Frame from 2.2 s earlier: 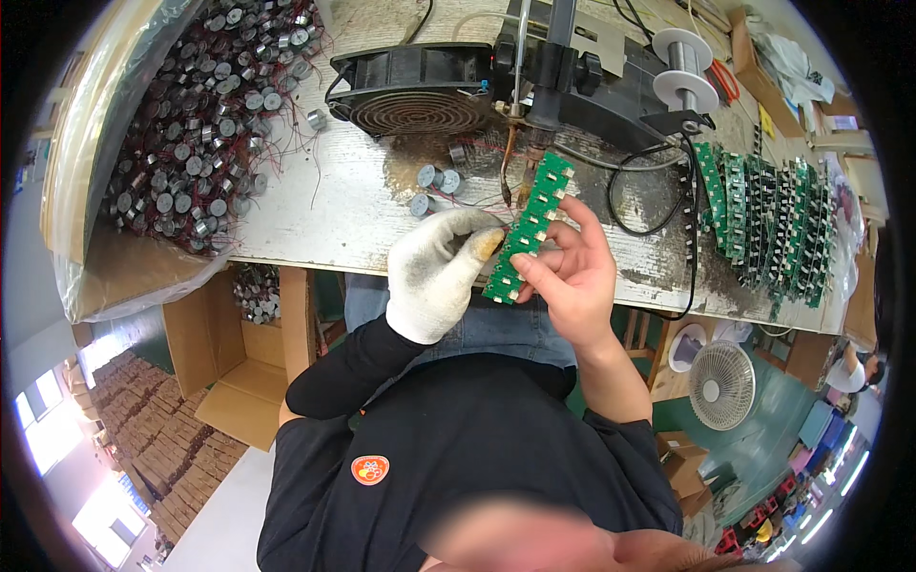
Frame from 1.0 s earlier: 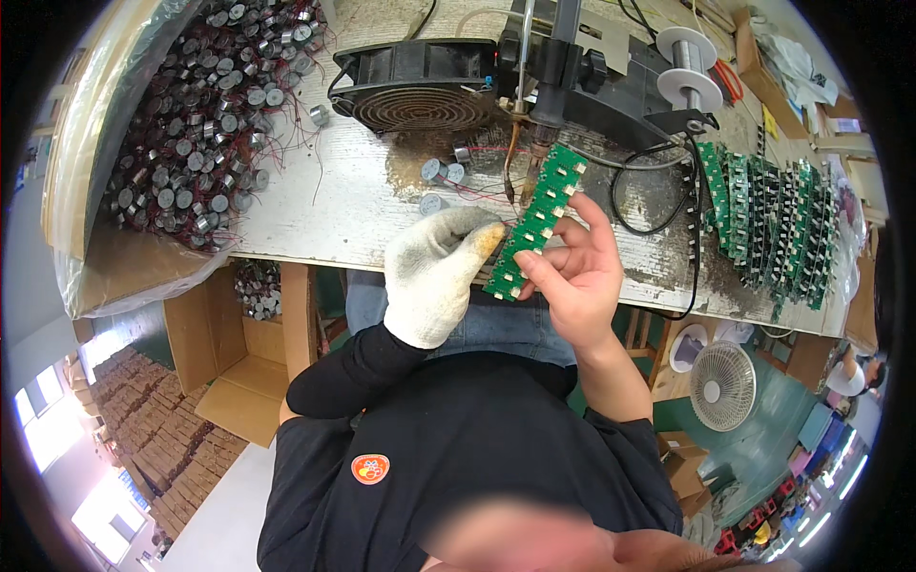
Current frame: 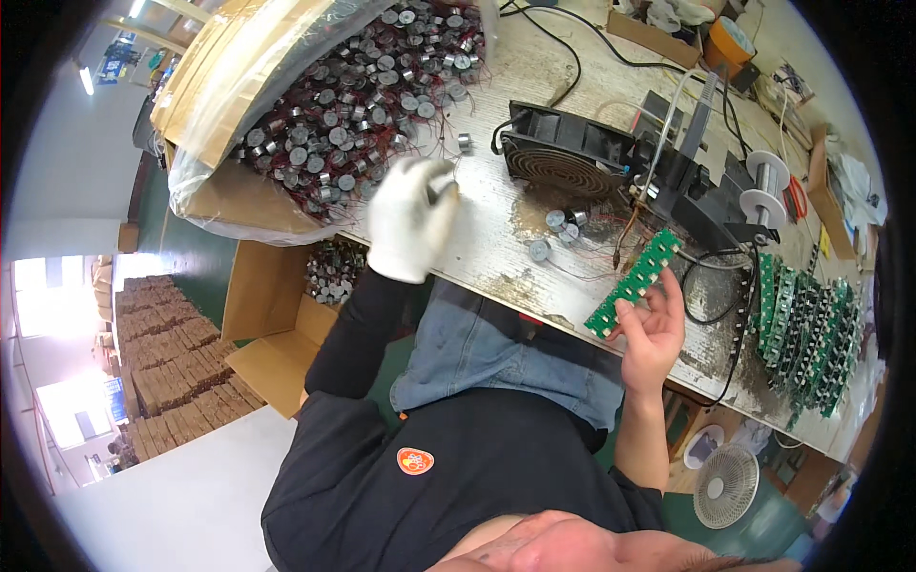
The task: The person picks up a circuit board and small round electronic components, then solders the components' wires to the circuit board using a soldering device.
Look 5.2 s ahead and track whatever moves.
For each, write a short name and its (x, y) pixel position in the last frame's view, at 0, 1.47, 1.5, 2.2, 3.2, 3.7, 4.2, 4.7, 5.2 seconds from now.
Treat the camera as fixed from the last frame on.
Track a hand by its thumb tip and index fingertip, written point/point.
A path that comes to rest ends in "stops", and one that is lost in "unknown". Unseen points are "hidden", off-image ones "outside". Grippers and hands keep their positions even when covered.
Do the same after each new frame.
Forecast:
round silver wired component: (538, 250) (538, 250) (538, 250) (570, 228) (571, 229) (572, 229) (573, 229) hidden hidden
left hand: (454, 189)/(450, 169) (482, 203)/(483, 192) (490, 211)/(492, 200) (588, 283)/(582, 287) (592, 279)/(588, 282) (593, 286)/(584, 286) (592, 285)/(585, 288) (553, 245)/(551, 227) (445, 141)/(428, 145)
right hand: (624, 304)/(659, 265) (610, 314)/(651, 266) stops

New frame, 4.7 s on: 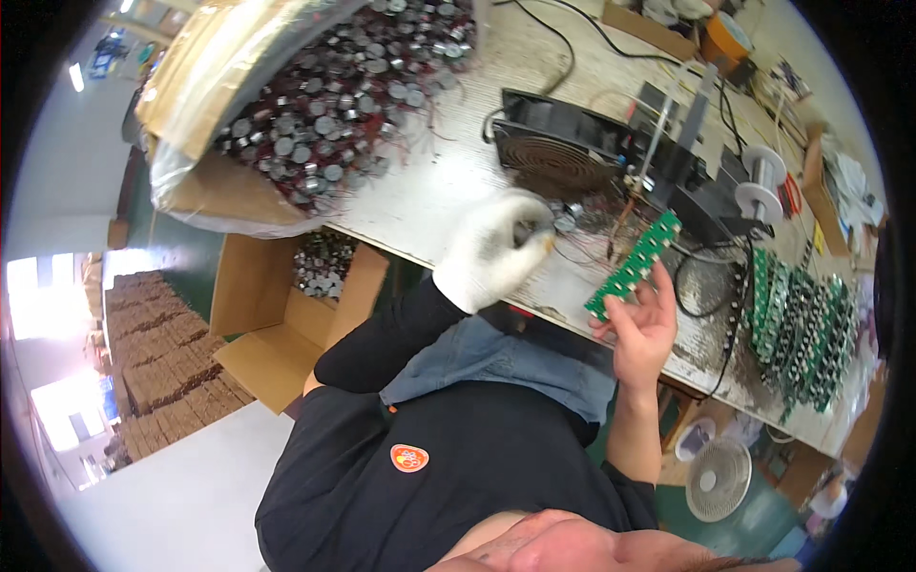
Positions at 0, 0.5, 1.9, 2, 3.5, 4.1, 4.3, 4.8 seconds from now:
green circuit board strip: (634, 266) (628, 262) (628, 262) (629, 262) (630, 255) stops
round silver wired component: hidden hidden (423, 180) (421, 177) (537, 230) stops
left hand: (542, 236)/(540, 218) (432, 130)/(414, 135) (421, 170)/(424, 152) (416, 168)/(418, 153) (577, 285)/(569, 282) (579, 275)/(573, 278) stops

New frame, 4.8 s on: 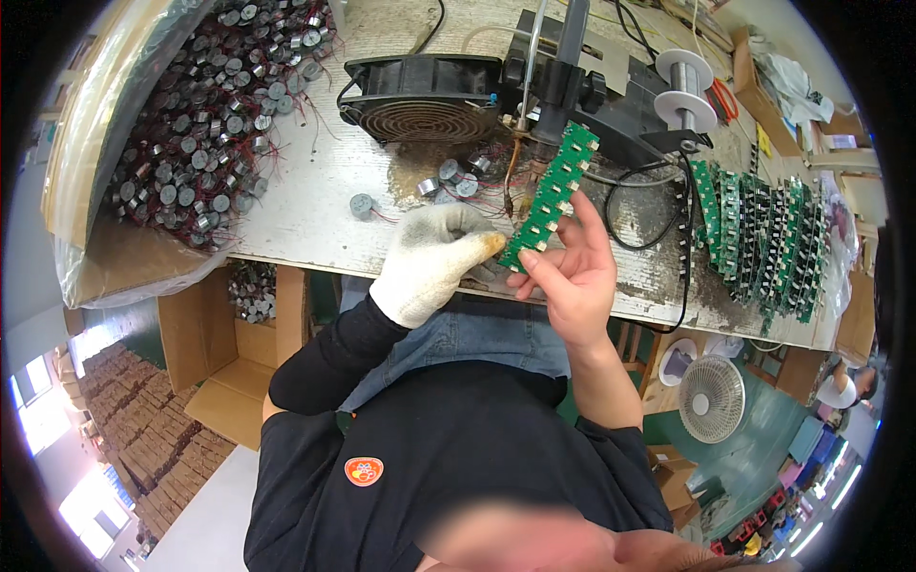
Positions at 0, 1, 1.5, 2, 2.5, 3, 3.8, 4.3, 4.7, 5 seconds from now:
green circuit board strip: (551, 199) (556, 199) (559, 199) (557, 199) (558, 198) (560, 197) (555, 191) (561, 186) (567, 181) (569, 177)
round silver wired component: (445, 197) (444, 200) (428, 213) (428, 213) (428, 213) (428, 213) (428, 213) (433, 184) (440, 185) (444, 183)
left hand: (492, 239)/(495, 243) (493, 237)/(493, 241) (399, 253)/(400, 221) (403, 240)/(415, 228) (366, 215)/(366, 206) (316, 195)/(323, 183) (465, 257)/(468, 249) (495, 248)/(493, 249) (496, 241)/(492, 247) (496, 241)/(492, 243)

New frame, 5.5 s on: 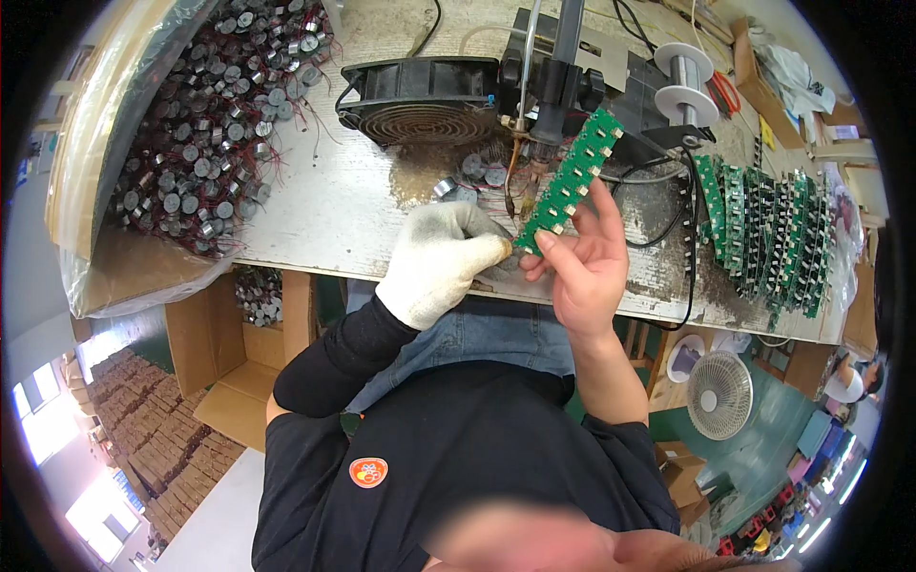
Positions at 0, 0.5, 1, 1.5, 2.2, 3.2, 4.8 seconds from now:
green circuit board strip: (570, 183) (568, 184) (566, 186) (579, 237) (351, 316) (241, 210) (270, 173)
left hand: (497, 246)/(495, 249) (497, 233)/(496, 240) (494, 231)/(496, 243) (488, 299)/(485, 255) (398, 327)/(381, 287) (262, 215)/(259, 183) (249, 197)/(259, 170)
right hand: (547, 238)/(586, 175) (545, 241)/(585, 175) (542, 241)/(582, 178) (558, 286)/(593, 222) (445, 287)/(432, 281) (277, 174)/(273, 181) (280, 161)/(271, 162)

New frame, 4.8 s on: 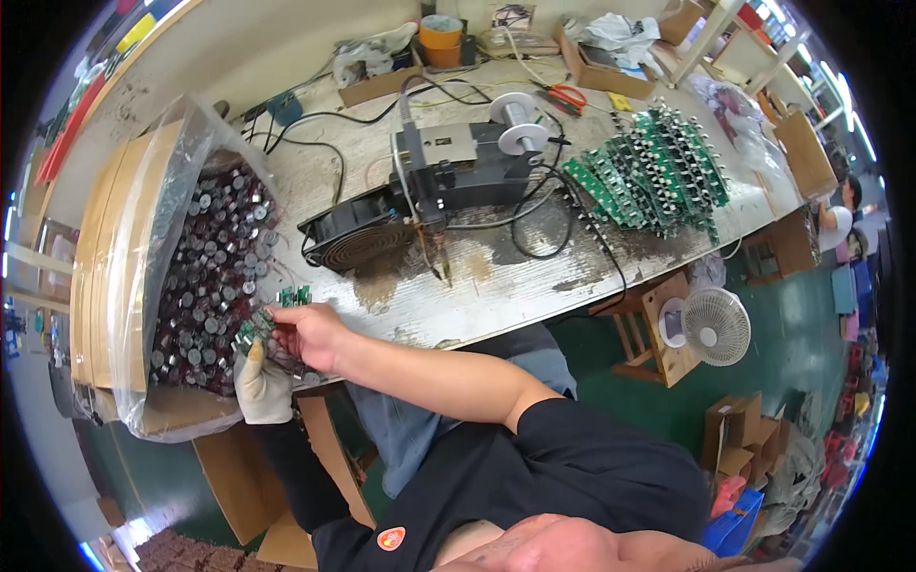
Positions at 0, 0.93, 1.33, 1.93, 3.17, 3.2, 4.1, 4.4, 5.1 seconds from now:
green circuit board strip: (265, 320) (280, 313) (259, 349) (215, 472) hidden hidden hidden hidden hidden
green circuit board strip: (591, 187) (591, 187) (591, 187) (591, 187) (591, 187) (591, 187) (593, 173) (592, 169) (544, 290)
left hand: (255, 342)/(256, 321) (265, 342)/(267, 318) (264, 351)/(263, 336) (225, 462)/(222, 457) (268, 405)/(274, 411) (266, 406)/(267, 412) (281, 347)/(266, 342) (274, 330)/(260, 325) (258, 297)/(250, 290)
right hand: (270, 309)/(263, 312) (278, 308)/(276, 304) (318, 416)/(305, 348) (490, 284)/(491, 281) (717, 312)/(719, 313) (735, 307)/(736, 307) (605, 190)/(604, 189) (600, 181)/(602, 180) (558, 295)/(548, 273)

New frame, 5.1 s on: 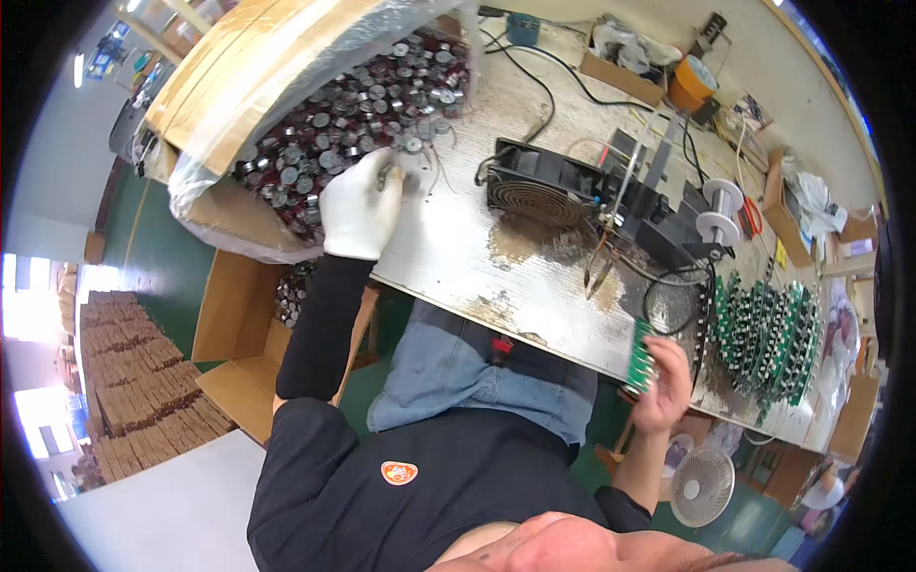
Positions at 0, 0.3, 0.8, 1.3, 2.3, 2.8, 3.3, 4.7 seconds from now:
green circuit board strip: (640, 357) (614, 339) (620, 327) (581, 347) (573, 345) (568, 348) (571, 349) (590, 326)
round silver wired component: hidden hidden (467, 244) (490, 260) (499, 266) (503, 269) (504, 269) (517, 274)
left hand: (397, 167)/(393, 156) (419, 201)/(401, 187) (496, 265)/(498, 254) (542, 297)/(539, 286) (569, 297)/(566, 303) (564, 300)/(560, 306) (572, 304)/(566, 308) (436, 155)/(439, 152)
right hand: (647, 372)/(654, 348) (602, 362)/(617, 346) (620, 321)/(639, 293) (590, 341)/(603, 315) (580, 344)/(596, 318) (577, 347)/(591, 323) (578, 349)/(593, 324) (592, 327)/(612, 296)

